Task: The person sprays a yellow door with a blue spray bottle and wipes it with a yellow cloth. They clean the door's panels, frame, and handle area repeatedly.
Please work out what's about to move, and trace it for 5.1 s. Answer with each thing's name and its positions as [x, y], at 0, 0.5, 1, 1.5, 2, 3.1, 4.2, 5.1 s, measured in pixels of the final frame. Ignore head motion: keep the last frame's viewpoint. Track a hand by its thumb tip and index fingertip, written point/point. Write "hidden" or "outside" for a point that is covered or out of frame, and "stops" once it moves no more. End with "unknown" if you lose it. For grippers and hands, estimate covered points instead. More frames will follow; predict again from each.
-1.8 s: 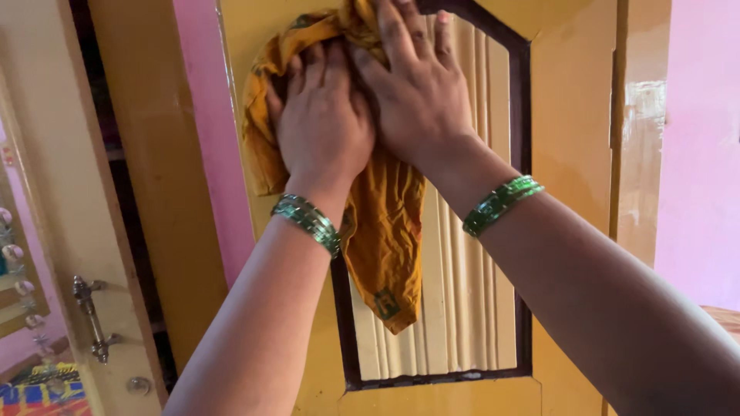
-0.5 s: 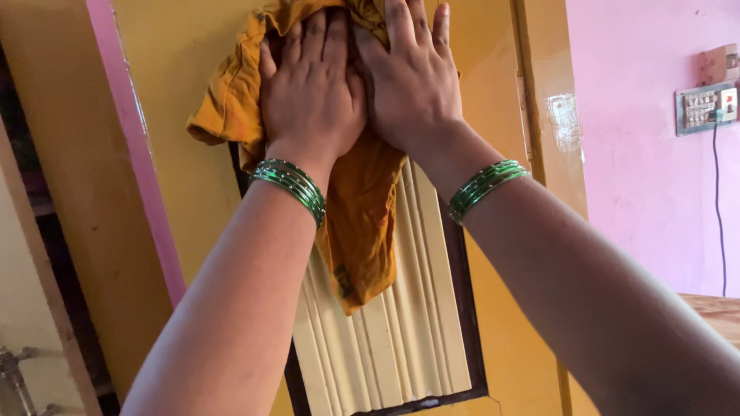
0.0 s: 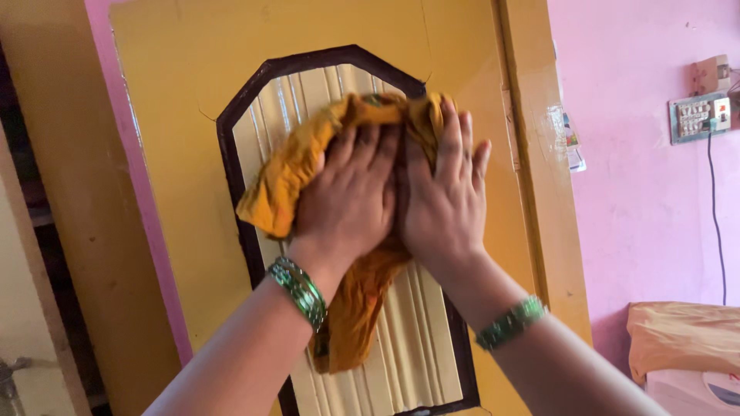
yellow cloth: [347, 208] [367, 296] [339, 149] [338, 181] [328, 151] [350, 187] [426, 324] [473, 342]
left hand: [391, 180]/[386, 129] [407, 297]/[423, 253] [362, 113]/[369, 58] [334, 151]/[287, 109] [331, 102]/[301, 64] [390, 157]/[399, 116] [461, 298]/[471, 256] [506, 332]/[525, 287]
right hand: [409, 175]/[411, 130] [412, 302]/[437, 265] [373, 101]/[399, 77] [330, 138]/[319, 111] [338, 77]/[341, 51] [405, 147]/[416, 133] [477, 298]/[482, 267] [512, 338]/[534, 291]

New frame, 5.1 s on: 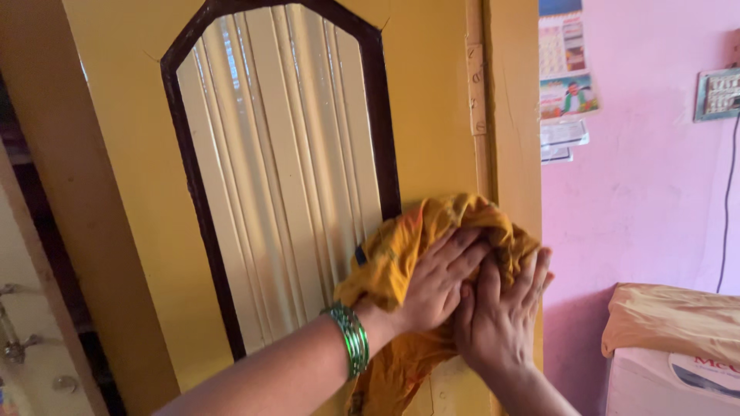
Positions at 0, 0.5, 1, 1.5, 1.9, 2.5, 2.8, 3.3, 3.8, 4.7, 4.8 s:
yellow cloth: [428, 289] [413, 135] [428, 87] [429, 225] [441, 335] [424, 223] [422, 133] outside outside [139, 179] [141, 213]
left hand: [460, 282]/[483, 242] [441, 96]/[455, 47] [446, 24]/outside [458, 189]/[462, 145] [471, 320]/[484, 283] [468, 199]/[495, 159] [464, 102]/[490, 45] outside outside [91, 123]/[34, 86] [97, 165]/[43, 132]
right hand: [464, 288]/[491, 248] [449, 90]/[466, 46] [452, 27]/outside [460, 188]/[483, 147] [468, 321]/[498, 284] [473, 197]/[501, 160] [475, 95]/[502, 37] outside outside unknown

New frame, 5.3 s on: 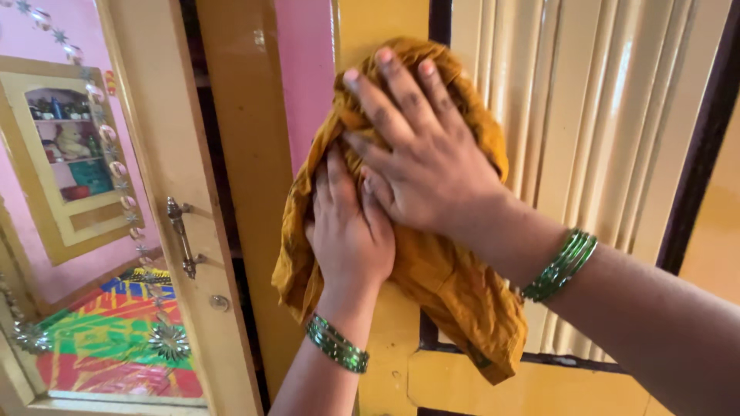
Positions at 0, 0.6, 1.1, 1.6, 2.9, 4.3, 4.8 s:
yellow cloth: [405, 214] [413, 363] [421, 247] [444, 411] [522, 332] [551, 309] [540, 314]
left hand: [372, 185]/[332, 149] [416, 356]/[363, 327] [464, 245]/[417, 203] [488, 398]/[460, 353] [477, 302]/[475, 262] [514, 277]/[495, 227] [519, 273]/[502, 225]
right hand: [364, 176]/[354, 135] [412, 362]/[383, 327] [468, 215]/[452, 197] [490, 399]/[466, 371] [517, 329]/[531, 285] [573, 273]/[629, 236] [610, 259]/[655, 236]

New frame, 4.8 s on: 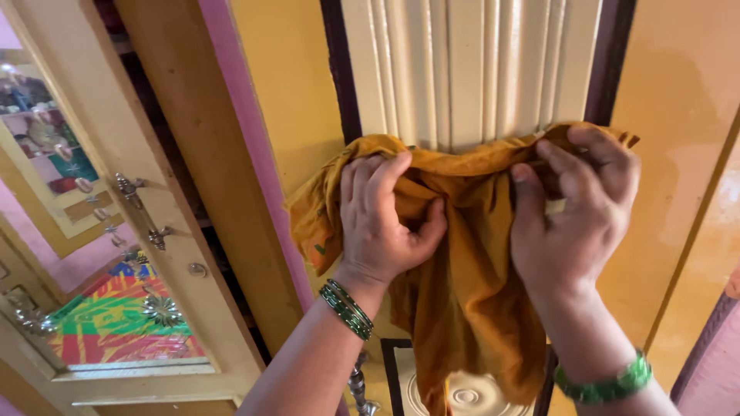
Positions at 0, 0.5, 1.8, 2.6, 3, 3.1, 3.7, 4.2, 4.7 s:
yellow cloth: [451, 231] [425, 234] [425, 124] [414, 156] [430, 159] [424, 166] [411, 191] [433, 217] [449, 104]
left hand: [435, 196]/[410, 151] [426, 201]/[405, 145] [396, 79]/[319, 23] [374, 80]/[289, 22] [394, 77]/[318, 25] [403, 71]/[326, 12] [425, 135]/[417, 50] [427, 168]/[371, 108] outside
right hand: [514, 172]/[551, 144] [435, 216]/[471, 153] [430, 63]/outside [434, 74]/outside [415, 73]/outside [414, 65]/outside [401, 161]/[405, 68] [418, 179]/[412, 109] outside

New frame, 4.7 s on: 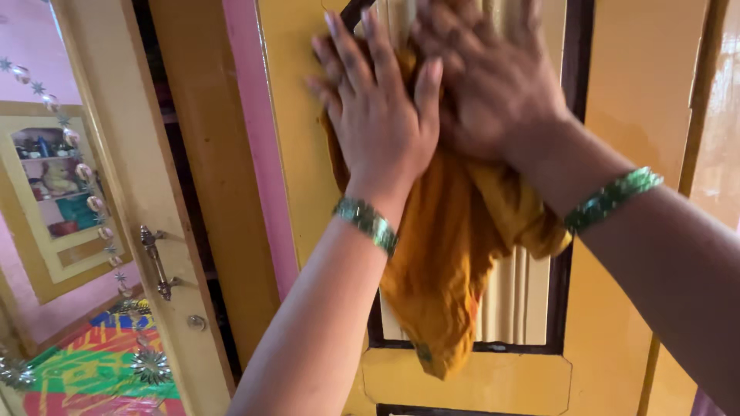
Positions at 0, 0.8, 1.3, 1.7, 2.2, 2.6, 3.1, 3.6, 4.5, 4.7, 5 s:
yellow cloth: [439, 191] [529, 334] [503, 228] [479, 320] [387, 354] [370, 380] [566, 410] outside [351, 375] [380, 390] [446, 397]
left hand: [432, 73]/[363, 24] [575, 329]/[558, 250] [540, 191]/[511, 121] [528, 316]/[525, 244] [380, 348]/[353, 295] [358, 371]/[308, 350] outside/[522, 376] [515, 412]/[524, 373] [317, 384]/[281, 357] [363, 396]/[321, 371] [454, 409]/[402, 381]
right hand: [427, 91]/[421, 22] [522, 312]/[565, 257] [509, 179]/[570, 131] [497, 290]/[546, 257] [381, 343]/[402, 292] [360, 379]/[345, 337] [567, 408]/[542, 366] [510, 398]/[553, 364] [307, 398]/[283, 362] [355, 403]/[330, 370] outside/[410, 384]

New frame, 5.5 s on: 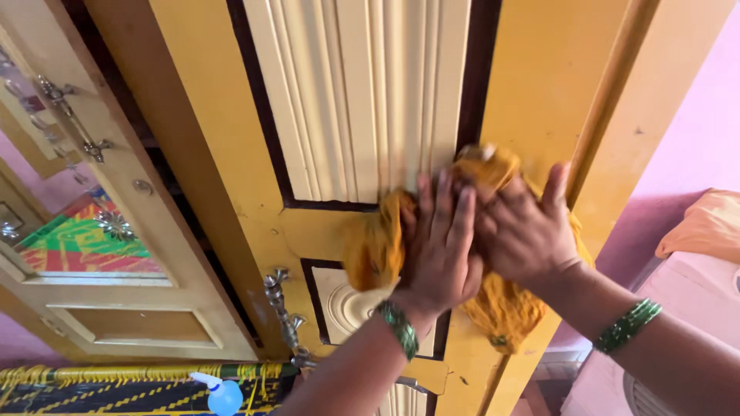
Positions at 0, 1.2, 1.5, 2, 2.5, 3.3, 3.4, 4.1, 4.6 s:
yellow cloth: [462, 243] [493, 190] [475, 83] [437, 280] [361, 140] [395, 287] [393, 307] [387, 285] [381, 269]
left hand: [468, 245]/[459, 190] [481, 183]/[461, 141] [502, 77]/outside [440, 283]/[437, 235] [328, 155]/[321, 108] [393, 323]/[371, 283] [393, 339]/[370, 298] [375, 318]/[362, 275] [380, 292]/[349, 247]
right hand: [472, 236]/[464, 194] [486, 185]/[503, 135] [496, 66]/outside [430, 271]/[450, 235] [338, 147]/[350, 88] [398, 313]/[393, 285] [396, 327]/[390, 300] [370, 295]/[372, 267] [362, 255]/[363, 233]

